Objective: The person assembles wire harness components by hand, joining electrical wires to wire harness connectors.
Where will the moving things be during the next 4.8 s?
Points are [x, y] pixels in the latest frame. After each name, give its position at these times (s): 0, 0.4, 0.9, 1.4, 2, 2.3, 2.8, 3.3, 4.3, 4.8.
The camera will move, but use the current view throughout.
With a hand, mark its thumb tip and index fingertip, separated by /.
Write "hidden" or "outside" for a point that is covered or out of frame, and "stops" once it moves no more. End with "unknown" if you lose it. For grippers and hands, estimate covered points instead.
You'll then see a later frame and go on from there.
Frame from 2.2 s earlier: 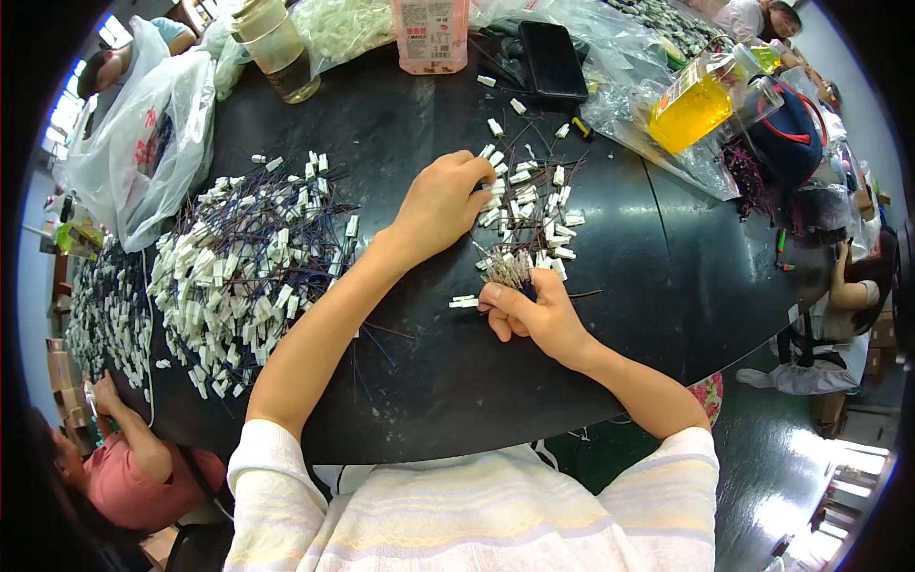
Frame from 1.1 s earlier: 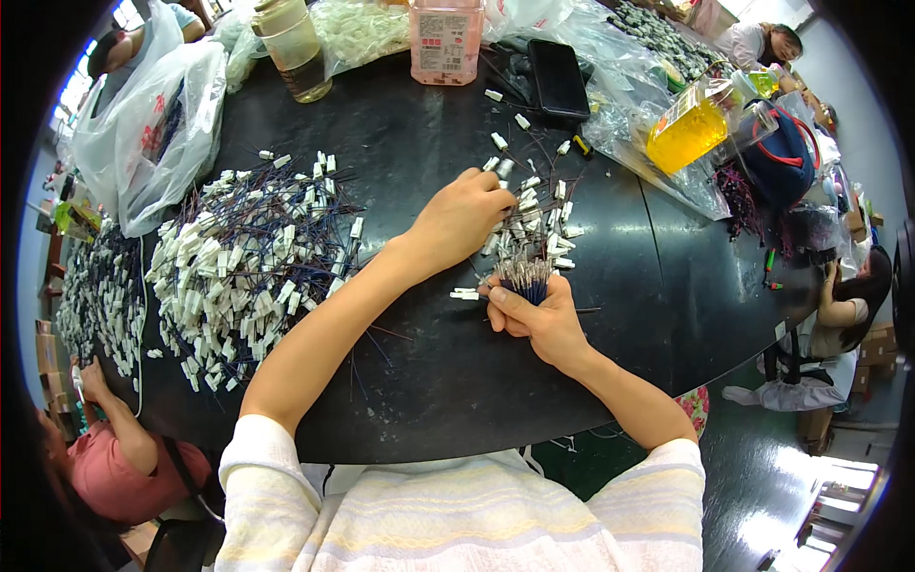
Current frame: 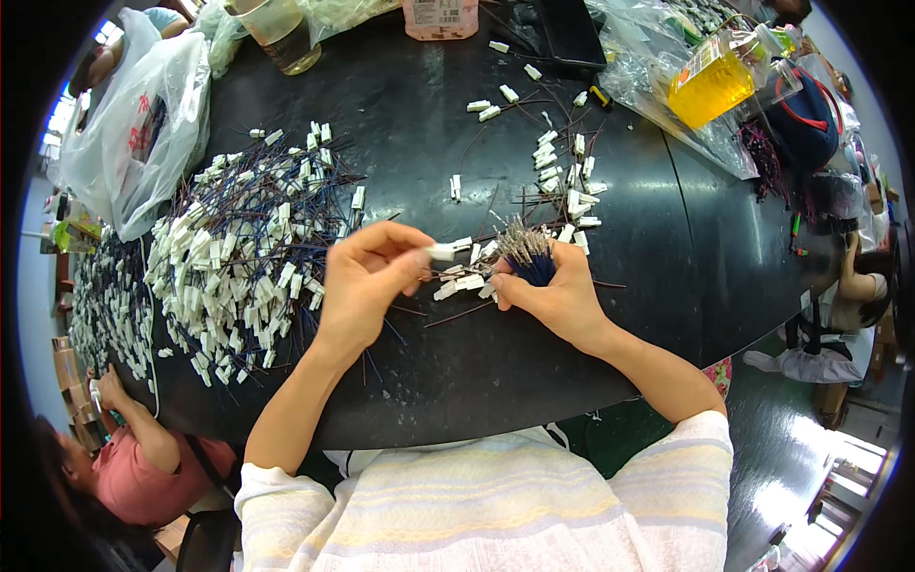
bundle of blue wires with metal terminals: [529, 257] [533, 256] [524, 262] [527, 256] [531, 250] [534, 253] [534, 250] [532, 250] [541, 240] [548, 239]
white connector with brown wire: [442, 253] [450, 267] [469, 285] [472, 279] [474, 270] [474, 276] hidden hidden hidden hidden
white connector with brown wire: [462, 243] [462, 243] [462, 243] [462, 243] [452, 238] [468, 258] [480, 273] [477, 280] [484, 265] [488, 266]
left hand: [425, 256]/[430, 246] [432, 270]/[436, 260] [444, 290]/[453, 282] [441, 243]/[447, 225] [435, 249]/[440, 233] [444, 263]/[453, 250] [454, 288]/[465, 268] [467, 291]/[471, 264] [454, 264]/[459, 258] [444, 293]/[443, 282]
right hand: [496, 281]/[502, 273] [498, 282]/[501, 272] [495, 291]/[498, 281] [496, 281]/[497, 278] [497, 274]/[498, 267] [496, 276]/[502, 273] [498, 282]/[503, 279] [498, 282]/[504, 281] [503, 276]/[502, 259] [510, 272]/[514, 258]

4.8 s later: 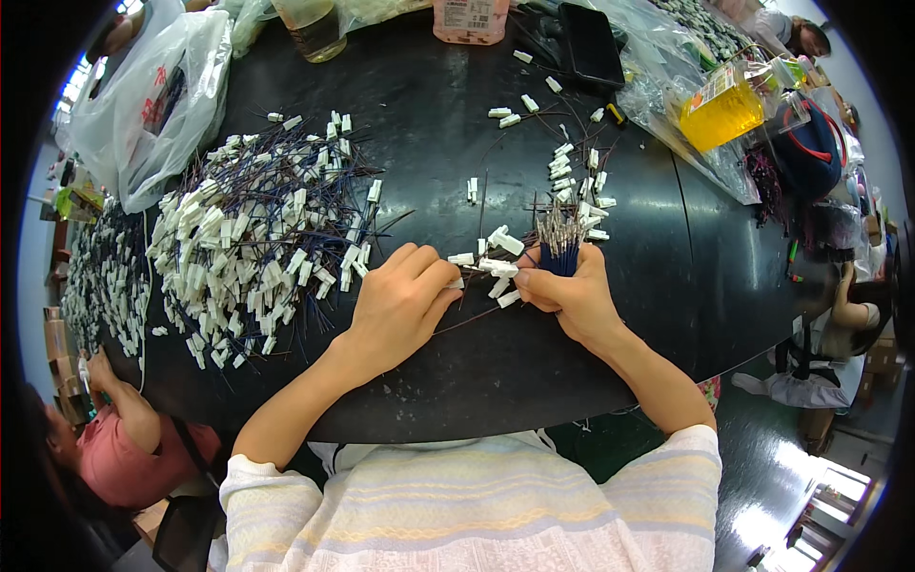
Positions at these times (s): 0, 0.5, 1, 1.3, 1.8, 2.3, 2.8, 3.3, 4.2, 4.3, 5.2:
bundle of blue wires with metal terminals: [559, 246] [557, 250] [548, 255] [570, 232] [565, 246] [538, 262] [537, 264] [530, 267] [538, 267] stops
white connector with brown wire: [499, 267] [497, 276] [494, 286] [518, 258] [534, 250] [503, 273] [495, 278] [492, 273] [478, 262] [465, 263] hidden
white connector with brown wire: [455, 283] [447, 272] [465, 291] [442, 263] [462, 311] [469, 298] [478, 300] [371, 298] hidden hidden hidden
left hand: [452, 292]/[452, 280] [446, 278]/[446, 266] [462, 298]/[462, 283] [435, 269]/[441, 260] [451, 321]/[454, 302] [466, 309]/[461, 297] [474, 308]/[473, 299] [379, 259]/[370, 211] [482, 275]/[481, 261] [470, 274]/[466, 257] [455, 265]/[457, 250]
right hand: [520, 276]/[524, 262] [516, 281]/[522, 269] [511, 290]/[516, 271] [545, 259]/[527, 252] [528, 270]/[525, 265] [502, 300]/[498, 289] [491, 300]/[495, 292] [497, 288]/[490, 288] [509, 289]/[490, 284] [510, 282]/[488, 277] [510, 284]/[513, 277]

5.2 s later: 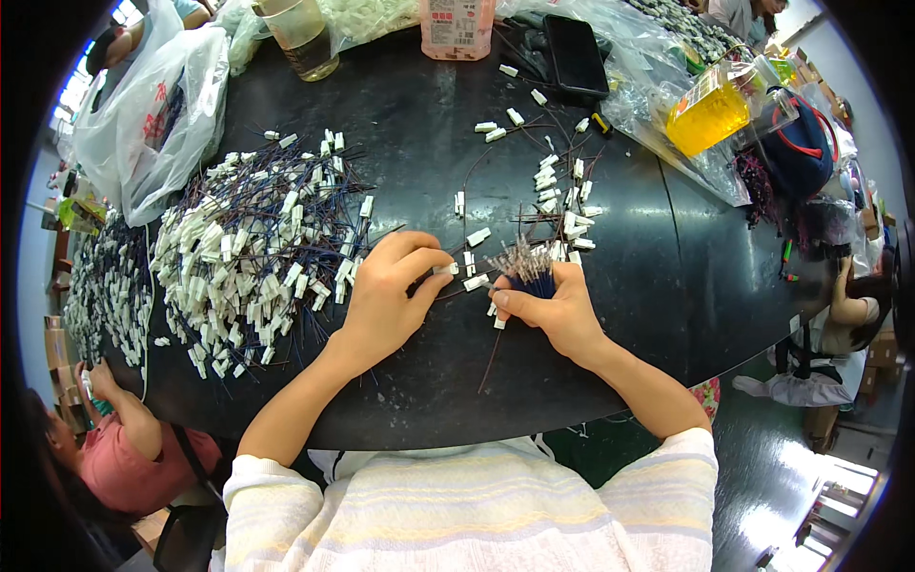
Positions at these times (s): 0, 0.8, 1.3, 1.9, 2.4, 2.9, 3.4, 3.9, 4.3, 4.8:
white connector with brown wire: [449, 269] [465, 294] [480, 280] [470, 305] [464, 311] [462, 302] [461, 303] [465, 313] [465, 318] [481, 335]
white connector with brown wire: [479, 236] [479, 236] [479, 236] [452, 251] [464, 278] [477, 286] [469, 280] [479, 281] [475, 285] [475, 298]
white connector with brown wire: [459, 203] [459, 203] [459, 203] [459, 203] [459, 203] [459, 203] [458, 208] [458, 255] [463, 267] [469, 283]
left hand: [445, 276]/[447, 261] [456, 301]/[456, 288] [470, 286]/[472, 268] [454, 238]/[453, 240] [466, 263]/[463, 272] [473, 273]/[472, 276] [454, 196]/[445, 182] [451, 257]/[460, 244] [453, 269]/[464, 253] [449, 287]/[457, 279]

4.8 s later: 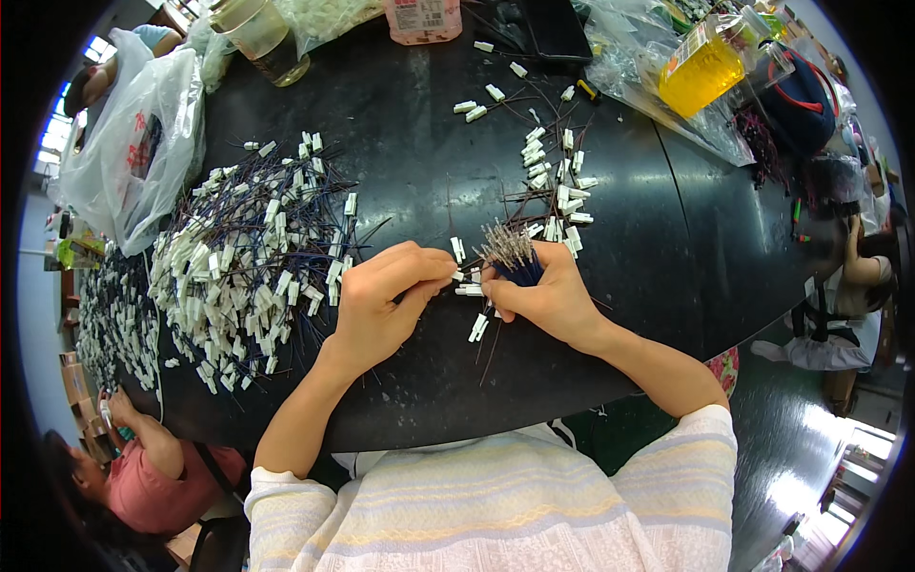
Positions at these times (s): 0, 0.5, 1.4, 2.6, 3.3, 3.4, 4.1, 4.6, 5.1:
bundle of blue wires with metal terminals: [516, 257] [520, 251] [510, 254] [515, 251] [536, 246] [535, 244] [519, 267] [511, 275] [511, 266]
white connector with brown wire: [478, 327] [464, 307] [461, 316] [463, 313] hidden hidden hidden hidden hidden
white connector with brown wire: [457, 275] [423, 257] hidden hidden hidden hidden hidden hidden hidden
white connector with brown wire: [457, 249] [457, 249] [450, 263] [463, 267] hidden hidden hidden hidden hidden
white connector with brown wire: hidden hidden hidden hidden [478, 281] [478, 284] [449, 284] [463, 293] [464, 290]
left hand: [440, 281]/[446, 272] [407, 262]/[410, 253] [450, 270]/[458, 250] [476, 281]/[476, 264] [351, 259]/[363, 233] [455, 294]/[476, 276] [440, 288]/[444, 277] [453, 295]/[457, 284] [449, 293]/[453, 282]
right hand: [487, 285]/[489, 285] [490, 277]/[486, 275] [483, 282]/[481, 274] [484, 278]/[485, 272] [507, 258]/[493, 263] [505, 263]/[490, 265] [487, 293]/[493, 289] [485, 300]/[489, 296] [484, 291]/[487, 291]

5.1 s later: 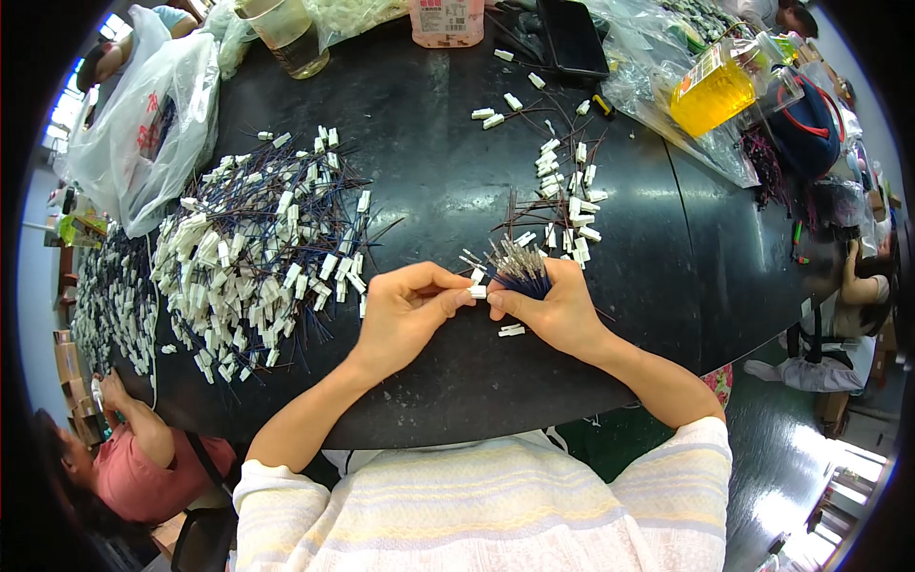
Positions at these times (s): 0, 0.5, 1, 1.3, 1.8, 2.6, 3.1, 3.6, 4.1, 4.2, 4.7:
bundle of blue wires with metal terminals: [523, 272] [545, 253] [540, 258] [537, 262] [532, 268] [536, 261] [539, 259] [532, 266] stops
white connector with brown wire: [478, 273] [478, 273] [454, 276] [457, 277] [488, 293] [483, 283] [488, 284] [487, 285] [486, 274] [484, 276] [478, 278]
white connector with brown wire: hidden [497, 292] [497, 292] [497, 292] [481, 286] [457, 276] [464, 273] [479, 284] [467, 272] [468, 273] hidden
left hand: [461, 293]/[466, 284] [437, 266]/[432, 246] [458, 286]/[452, 272] [459, 287]/[455, 273] [480, 300]/[479, 288] [458, 283]/[455, 267] [455, 280]/[455, 263] [463, 288]/[470, 277] [463, 282]/[469, 266] [462, 280]/[468, 262] [474, 286]/[482, 265]
right hand: [496, 294]/[498, 294] [514, 266]/[508, 266] [509, 283]/[515, 276] [508, 289]/[513, 282] [508, 290]/[511, 283] [511, 283]/[514, 286] [516, 283]/[518, 283] [510, 284]/[506, 275] [503, 274]/[503, 265] [502, 276]/[502, 265] [498, 280]/[495, 273]

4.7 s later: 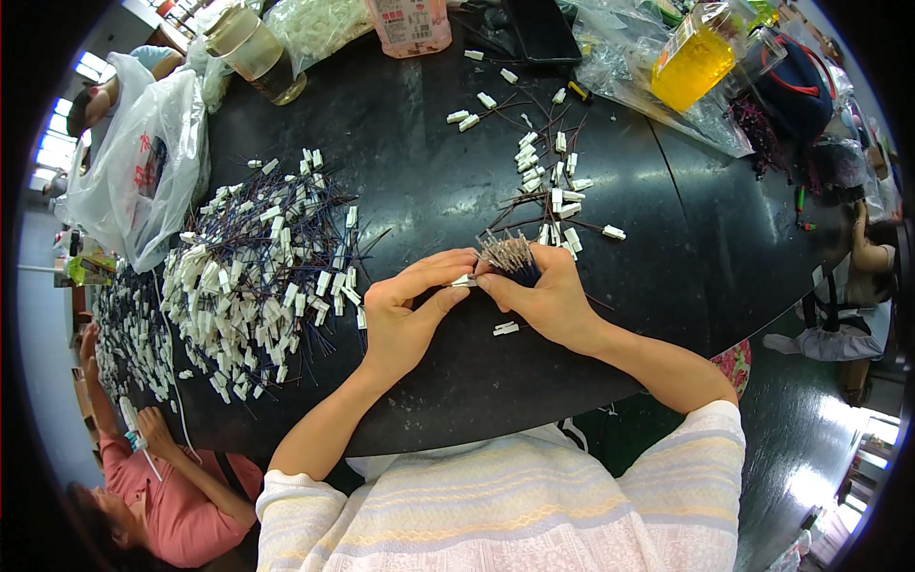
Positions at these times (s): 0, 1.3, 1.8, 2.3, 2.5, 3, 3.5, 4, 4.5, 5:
bundle of blue wires with metal terminals: [512, 260] [552, 224] [523, 255] [520, 275] [519, 276] [514, 274] [559, 232] [515, 272] [514, 262] [512, 265]
white connector with brown wire: [505, 329] [505, 329] [469, 313] [448, 302] [449, 303] [464, 314] [508, 253] [471, 297] [470, 304] [466, 304]
white connector with brown wire: hidden [490, 281] [490, 281] [490, 281] [490, 281] [490, 281] [490, 281] [446, 280] [453, 290] [462, 289]
left hand: [463, 290]/[468, 269] [366, 315]/[361, 279] [465, 317]/[470, 300] [448, 306]/[448, 291] [449, 307]/[448, 295] [461, 318]/[458, 308] [478, 297]/[479, 271] [448, 289]/[451, 266] [450, 298]/[458, 281] [451, 303]/[463, 288]
right hand: [485, 282]/[483, 275] [530, 232]/[531, 234] [494, 284]/[497, 276] [495, 305]/[503, 303] [495, 306]/[504, 304] [489, 306]/[497, 302] [535, 260]/[521, 263] [497, 301]/[495, 294] [494, 299]/[499, 290] [490, 299]/[495, 290]

